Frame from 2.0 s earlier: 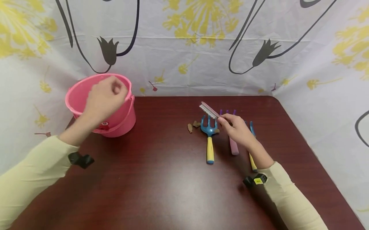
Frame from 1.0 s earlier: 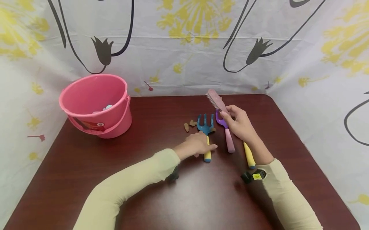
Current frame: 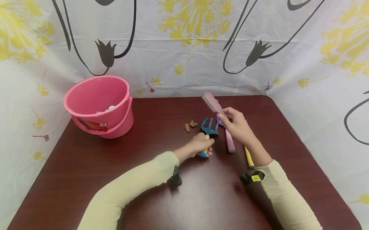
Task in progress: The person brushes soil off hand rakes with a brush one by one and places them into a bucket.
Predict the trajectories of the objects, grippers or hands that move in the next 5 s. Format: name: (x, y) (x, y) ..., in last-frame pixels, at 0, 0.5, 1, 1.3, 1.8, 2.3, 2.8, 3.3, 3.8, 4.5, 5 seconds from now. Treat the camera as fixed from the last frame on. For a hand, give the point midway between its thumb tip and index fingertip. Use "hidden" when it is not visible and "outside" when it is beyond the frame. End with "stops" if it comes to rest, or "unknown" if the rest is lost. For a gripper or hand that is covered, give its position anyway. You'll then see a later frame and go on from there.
pink brush with white bristles: (215, 105) (215, 105) (215, 106) (209, 106) (197, 107) (190, 111) (188, 113) (188, 113) (185, 115) (189, 118) (195, 115)
blue hand rake with yellow handle: (208, 135) (211, 137) (201, 132) (181, 125) (163, 124) (170, 126) stops
left hand: (215, 143) (219, 145) (211, 137) (191, 130) (173, 128) (179, 129) stops
right hand: (222, 116) (222, 116) (222, 117) (216, 116) (204, 116) (200, 117) (197, 119) (197, 120) (194, 122) (196, 123) (203, 120)

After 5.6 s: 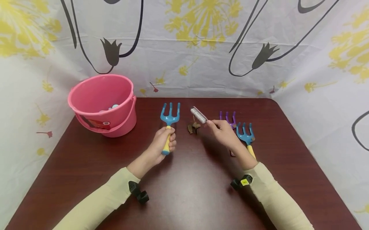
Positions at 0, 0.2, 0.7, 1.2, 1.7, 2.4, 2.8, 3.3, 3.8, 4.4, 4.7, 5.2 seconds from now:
pink brush with white bristles: (201, 117) (201, 120) (206, 120) (207, 118) (208, 117) (211, 116) (209, 116) (210, 117) (211, 117) (211, 118) (211, 118) (214, 116)
blue hand rake with yellow handle: (168, 127) (165, 128) (159, 122) (148, 108) (129, 98) (102, 95) (104, 99) (104, 98) (101, 95) (103, 93) (98, 104) (98, 104)
left hand: (177, 131) (173, 132) (168, 126) (157, 113) (139, 102) (113, 95) (110, 95) (110, 89) (103, 86) (101, 83) (100, 85) (124, 89)
right hand: (209, 124) (210, 124) (214, 125) (215, 124) (216, 124) (219, 123) (218, 123) (218, 123) (218, 124) (219, 125) (219, 125) (222, 123)

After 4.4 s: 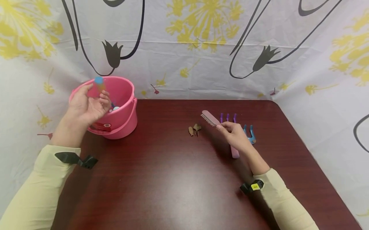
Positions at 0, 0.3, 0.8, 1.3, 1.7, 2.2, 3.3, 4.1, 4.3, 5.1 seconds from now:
pink brush with white bristles: (212, 120) (212, 120) (215, 118) (223, 117) (230, 117) (236, 117) (237, 115) (239, 114) (239, 114) (212, 112)
blue hand rake with yellow handle: (105, 95) (100, 106) stops
purple hand rake with pink handle: (232, 134) (232, 134) (232, 134) (232, 134) (232, 134) (232, 134) (231, 133) (227, 129) (218, 127) (177, 126)
left hand: (102, 85) (102, 87) (126, 91) (172, 125) (203, 144) (229, 140) (236, 140) (233, 135) (225, 135) (187, 131)
right hand: (220, 127) (220, 127) (223, 125) (232, 125) (239, 125) (244, 126) (245, 124) (248, 124) (248, 124) (219, 121)

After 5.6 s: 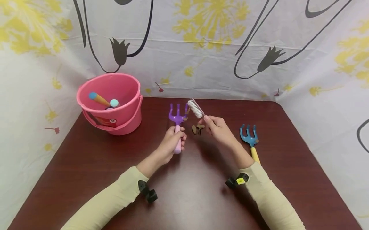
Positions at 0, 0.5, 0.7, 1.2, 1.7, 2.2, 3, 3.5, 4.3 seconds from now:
pink brush with white bristles: (198, 111) (191, 117) (190, 118) (190, 119) (198, 114) (196, 121) (200, 120) (202, 118) (197, 121)
purple hand rake with pink handle: (178, 127) (180, 127) (181, 127) (181, 128) (180, 128) (179, 128) (183, 131) (186, 134) (182, 133)
left hand: (188, 132) (190, 132) (190, 132) (190, 132) (189, 132) (189, 133) (192, 137) (194, 141) (191, 139)
right hand: (205, 120) (200, 125) (199, 126) (199, 128) (207, 121) (207, 127) (209, 125) (212, 123) (207, 125)

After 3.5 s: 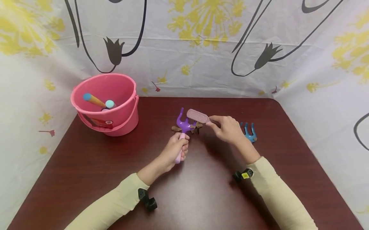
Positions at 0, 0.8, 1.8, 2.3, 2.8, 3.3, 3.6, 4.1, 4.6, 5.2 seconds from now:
pink brush with white bristles: (199, 117) (195, 121) (191, 122) (190, 118) (192, 112) (194, 111) (198, 110) (207, 109) (211, 108) (211, 108)
purple hand rake with pink handle: (183, 134) (180, 133) (180, 132) (179, 133) (177, 132) (176, 132) (174, 132) (168, 127) (149, 113) (109, 95)
left hand: (191, 140) (189, 139) (189, 137) (188, 139) (187, 136) (185, 136) (184, 136) (178, 132) (159, 118) (119, 96)
right hand: (210, 122) (205, 124) (202, 124) (199, 123) (200, 118) (203, 118) (208, 119) (216, 118) stops

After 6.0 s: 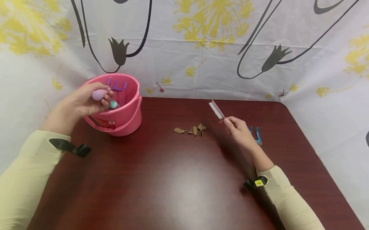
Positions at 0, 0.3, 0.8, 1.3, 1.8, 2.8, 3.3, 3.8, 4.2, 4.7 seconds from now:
pink brush with white bristles: (219, 112) (217, 111) (217, 113) (218, 113) (219, 114) (251, 114) (270, 120) (284, 122) (286, 124) (283, 125)
purple hand rake with pink handle: (110, 90) (110, 94) (112, 94) (110, 97) (116, 100) stops
left hand: (114, 88) (113, 88) (114, 86) (110, 87) (109, 87) (198, 138) (255, 156) (268, 158) (264, 155) (262, 146)
right hand: (226, 121) (224, 121) (225, 123) (226, 123) (228, 124) (258, 126) (276, 132) (288, 135) (291, 138) (289, 139)

